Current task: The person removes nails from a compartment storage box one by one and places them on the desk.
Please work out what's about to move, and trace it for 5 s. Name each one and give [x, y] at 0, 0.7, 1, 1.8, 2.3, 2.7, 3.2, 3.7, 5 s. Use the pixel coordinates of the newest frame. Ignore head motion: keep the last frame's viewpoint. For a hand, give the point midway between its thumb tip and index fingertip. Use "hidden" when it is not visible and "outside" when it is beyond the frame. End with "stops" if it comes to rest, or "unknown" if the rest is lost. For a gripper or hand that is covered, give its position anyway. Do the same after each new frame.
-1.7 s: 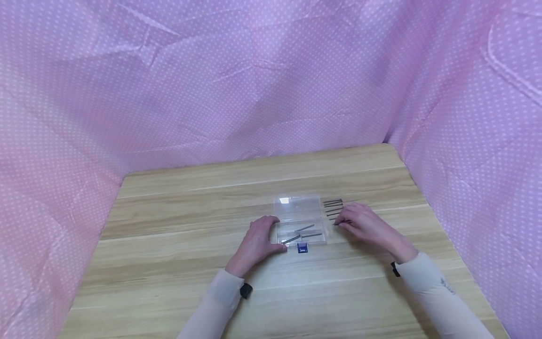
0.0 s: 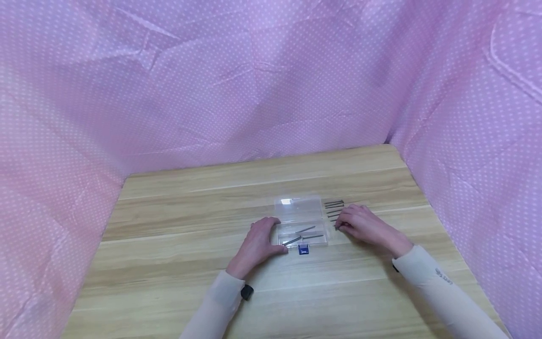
clear plastic storage box with blue latch: [301, 223] [301, 223] [301, 223] [301, 222] [299, 224] [292, 225] stops
left hand: [282, 238] [281, 238] [281, 238] [281, 238] [279, 239] [273, 241] [271, 240] [274, 237] [282, 246]

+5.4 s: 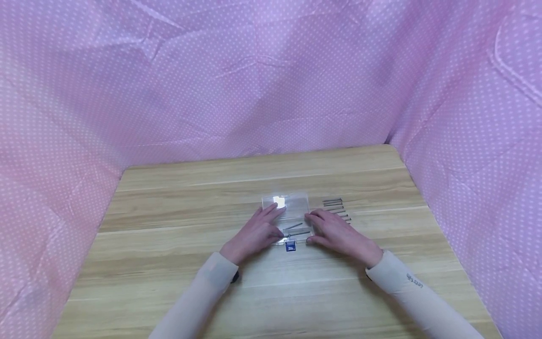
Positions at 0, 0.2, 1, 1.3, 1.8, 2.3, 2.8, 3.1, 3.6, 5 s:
dark metal nail: [284, 236] [284, 236] [282, 238] [282, 237] [282, 238] [283, 236] [283, 235] [280, 233] [274, 228] [243, 222]
left hand: [279, 241] [280, 241] [280, 242] [279, 241] [281, 242] [280, 240] [280, 241] [280, 239] [275, 234] [243, 228]

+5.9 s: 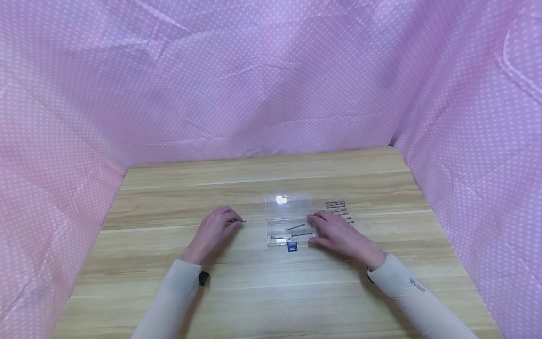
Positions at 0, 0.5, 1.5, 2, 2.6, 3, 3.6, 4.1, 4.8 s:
left hand: [238, 225] [237, 225] [242, 224] [255, 226] [270, 236] [274, 238] [277, 240] stops

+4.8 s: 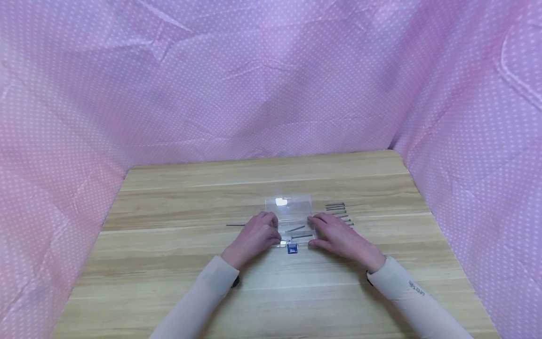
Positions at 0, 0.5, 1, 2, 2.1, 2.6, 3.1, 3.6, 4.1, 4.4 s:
thin metal nail: [283, 240] [283, 241] [282, 239] [271, 232] [268, 231] [256, 229] [242, 229] [237, 229] stops
left hand: [279, 243] [277, 241] [277, 238] [262, 233] [260, 232] [249, 230] [236, 230] stops

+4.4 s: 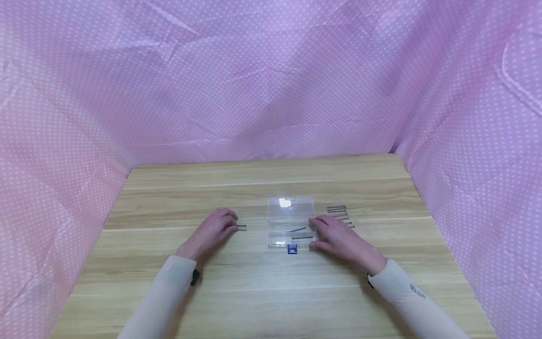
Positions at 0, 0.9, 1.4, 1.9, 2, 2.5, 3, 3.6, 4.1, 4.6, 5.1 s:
left hand: [234, 230] [230, 232] [227, 233] [231, 229] [232, 229] [247, 229] [270, 233] [285, 231] [288, 229] [292, 231] [292, 230]

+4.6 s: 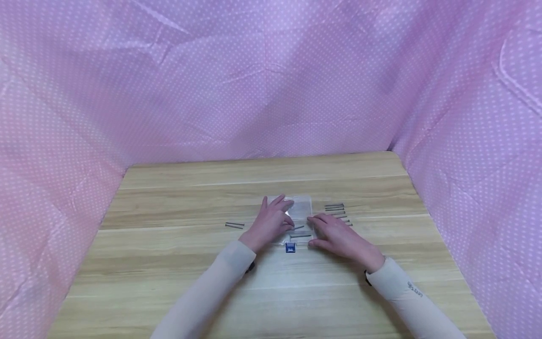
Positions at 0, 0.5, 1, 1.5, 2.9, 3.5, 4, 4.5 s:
thin metal nail: [296, 228] [296, 227] [295, 229] [293, 227] [288, 224] [285, 218] [280, 213] [273, 212]
left hand: [291, 230] [291, 229] [291, 231] [288, 231] [280, 222] [275, 216] [273, 213] [267, 214]

